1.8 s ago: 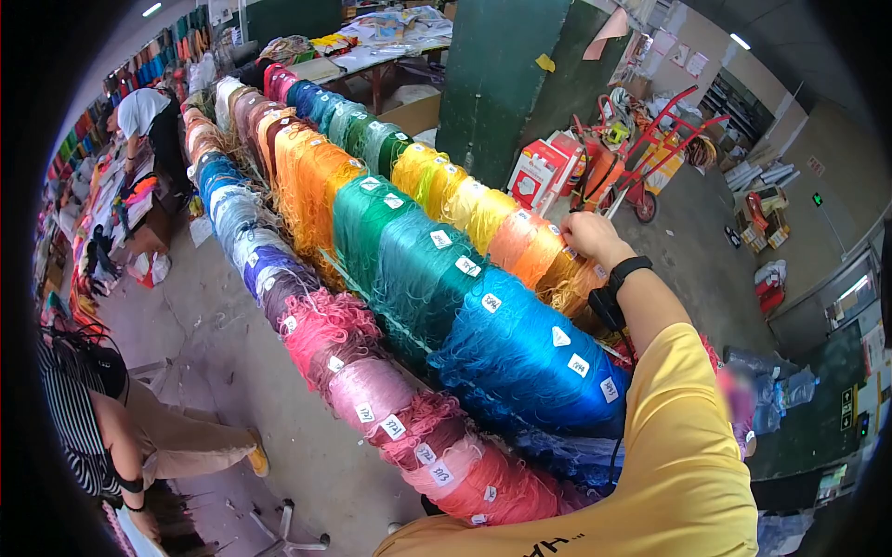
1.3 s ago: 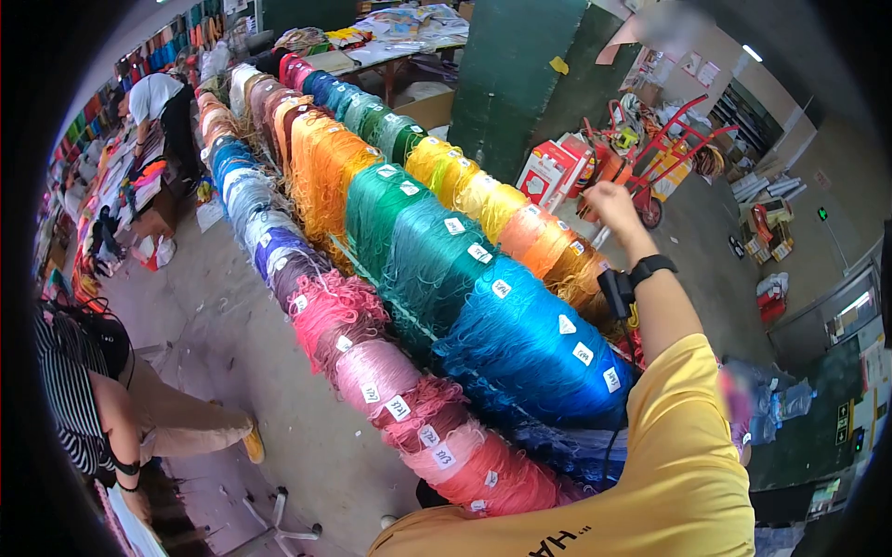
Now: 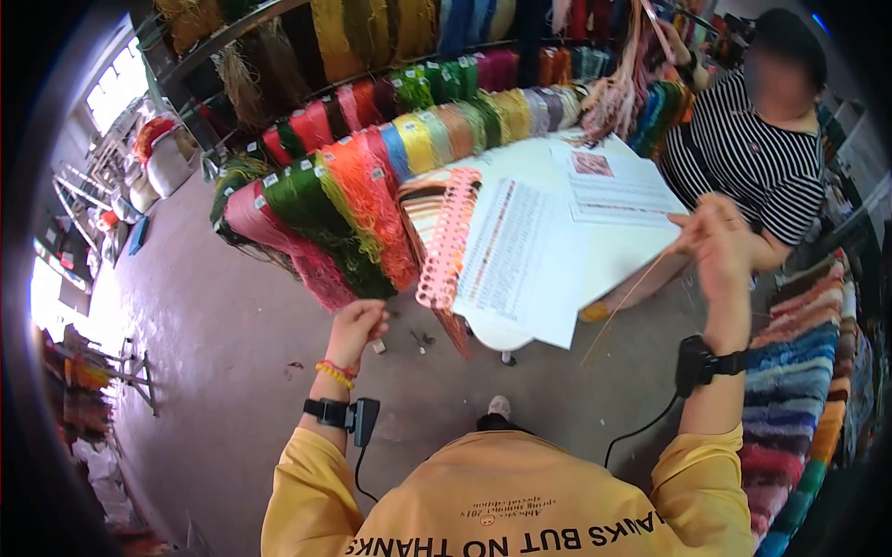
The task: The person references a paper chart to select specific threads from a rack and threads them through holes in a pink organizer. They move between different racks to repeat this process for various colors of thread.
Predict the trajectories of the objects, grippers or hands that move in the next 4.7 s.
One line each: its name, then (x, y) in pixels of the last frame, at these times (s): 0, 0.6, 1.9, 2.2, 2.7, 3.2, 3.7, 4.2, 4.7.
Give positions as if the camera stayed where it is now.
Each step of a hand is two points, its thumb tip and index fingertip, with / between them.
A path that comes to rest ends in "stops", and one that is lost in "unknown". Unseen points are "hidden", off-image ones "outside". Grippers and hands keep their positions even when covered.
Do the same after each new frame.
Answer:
pink perforated thread organizer: (447, 237) (454, 238) (444, 237) (439, 233) (418, 226) (433, 270) (375, 261) (460, 261) (462, 260)
orange thread strand: (630, 292) (555, 235) (514, 212) (510, 217) (393, 165) (325, 224) (373, 206) (424, 190) (425, 194)
left hand: (376, 308)/(382, 305) (442, 180)/(445, 186) (426, 158)/(432, 161) (426, 166)/(430, 167) (360, 163)/(363, 169) (234, 253)/(231, 246) (371, 247)/(376, 248) (456, 243)/(452, 251) (459, 244)/(444, 255)
right hand: (707, 209)/(701, 199) (472, 165)/(471, 170) (453, 177)/(457, 176) (434, 175)/(440, 175) (433, 164)/(429, 175) (434, 183)/(433, 195) (507, 241)/(512, 232) (527, 286)/(531, 273) (527, 318)/(520, 304)

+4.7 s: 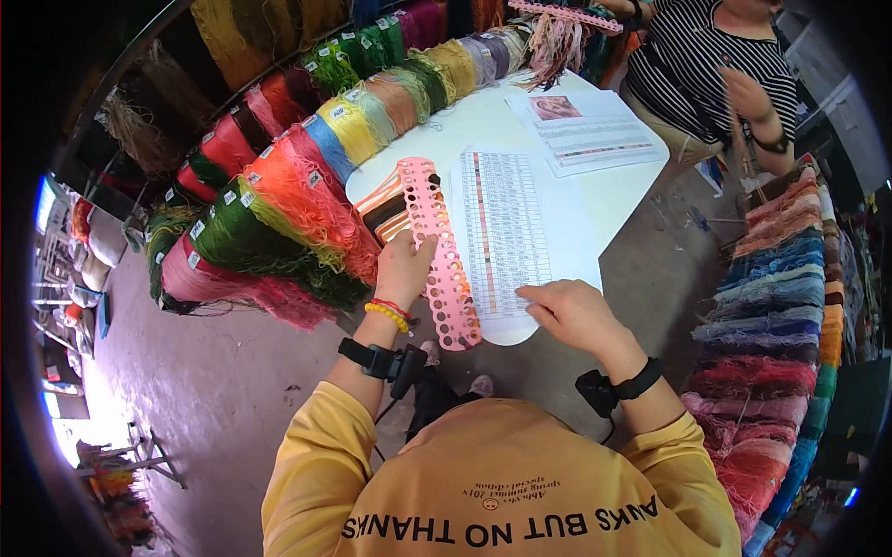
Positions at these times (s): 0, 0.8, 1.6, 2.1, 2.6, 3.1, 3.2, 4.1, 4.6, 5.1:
pink perforated thread organizer: (439, 252) (453, 234) (452, 239) (388, 309) (632, 386) (758, 379) (764, 357) (815, 214) (839, 259) (834, 264)
paper color code chart: (524, 234) (524, 234) (524, 248) (525, 294) (679, 353) (774, 384) (780, 371) (846, 267) (844, 299) (842, 281)
orange thread strand: (378, 189) (389, 177) (391, 180) (474, 220) (587, 284) (729, 226) (743, 220) (802, 191) (835, 244) (835, 269)
left hand: (434, 238)/(419, 254) (445, 211)/(432, 214) (440, 216)/(431, 209) (369, 291)/(371, 277) (639, 383)/(639, 363) (771, 370)/(768, 362) (776, 348)/(772, 342) (819, 207)/(817, 207) (845, 252)/(844, 255) (838, 249)/(838, 249)
right hand: (538, 307)/(525, 292) (540, 312)/(526, 296) (588, 280)/(586, 283) (581, 363)/(576, 357) (706, 438)/(703, 430) (779, 439)/(778, 432) (788, 422)/(786, 416) (849, 286)/(848, 285) (845, 315)/(843, 316) (839, 318)/(839, 324)

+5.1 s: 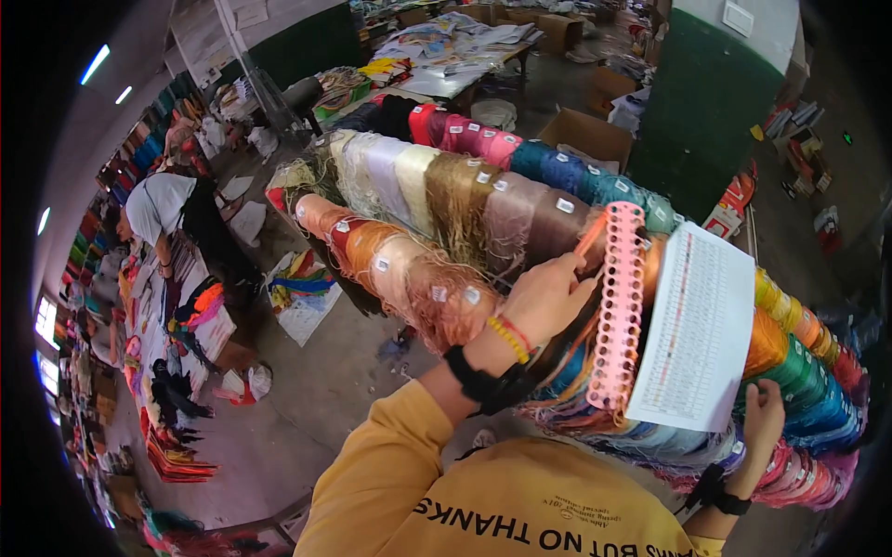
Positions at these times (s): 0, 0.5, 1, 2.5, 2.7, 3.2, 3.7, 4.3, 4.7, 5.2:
orange thread strand: (588, 240) (551, 295) stops
pale peach thread strand: hidden hidden hidden hidden (231, 396) (246, 380) (278, 365) (357, 329) (544, 387) (781, 401)
left hand: (588, 284)/(577, 265) (331, 264)/(333, 263) (314, 235)/(315, 235) (198, 436)/(202, 437) (248, 316)/(249, 322) (313, 229)/(310, 229) (301, 243)/(302, 244) (349, 345)/(344, 342) (429, 378)/(426, 375) (382, 259)/(391, 267)
right hand: (755, 388)/(762, 384) (706, 316)/(708, 316) (635, 293)/(642, 292) (536, 280)/(539, 265) (528, 283)/(532, 268) (550, 300)/(555, 286) (517, 305)/(516, 291) (380, 345)/(380, 331) (693, 385)/(693, 380) unknown

